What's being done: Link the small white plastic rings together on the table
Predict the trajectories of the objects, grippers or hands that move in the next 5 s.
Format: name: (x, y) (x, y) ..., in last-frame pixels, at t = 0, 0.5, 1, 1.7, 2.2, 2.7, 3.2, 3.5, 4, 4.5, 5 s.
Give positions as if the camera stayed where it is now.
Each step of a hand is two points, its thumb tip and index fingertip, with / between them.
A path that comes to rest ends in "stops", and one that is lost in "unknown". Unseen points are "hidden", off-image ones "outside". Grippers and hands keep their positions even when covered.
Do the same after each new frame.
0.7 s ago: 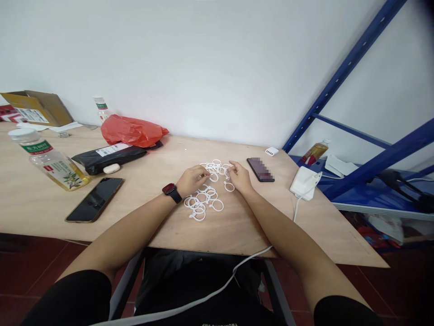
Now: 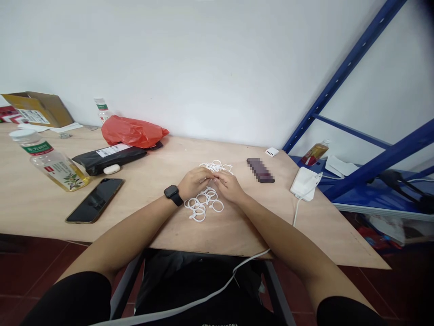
small white plastic ring: (213, 175) (213, 175) (213, 177) (213, 183) (212, 191) (212, 191) hidden hidden hidden hidden hidden
small white plastic ring: hidden hidden hidden (223, 171) (223, 171) (226, 171) (213, 178) (214, 179) (214, 179) (211, 184) (212, 185)
right hand: (213, 177)/(208, 176) (214, 177)/(212, 175) (214, 178)/(212, 177) (232, 166)/(230, 166) (231, 178)/(224, 175) (227, 174)/(225, 173) (216, 179)/(213, 178) (215, 179)/(214, 178) (215, 179)/(214, 180) (233, 170)/(227, 165) (230, 173)/(231, 173)

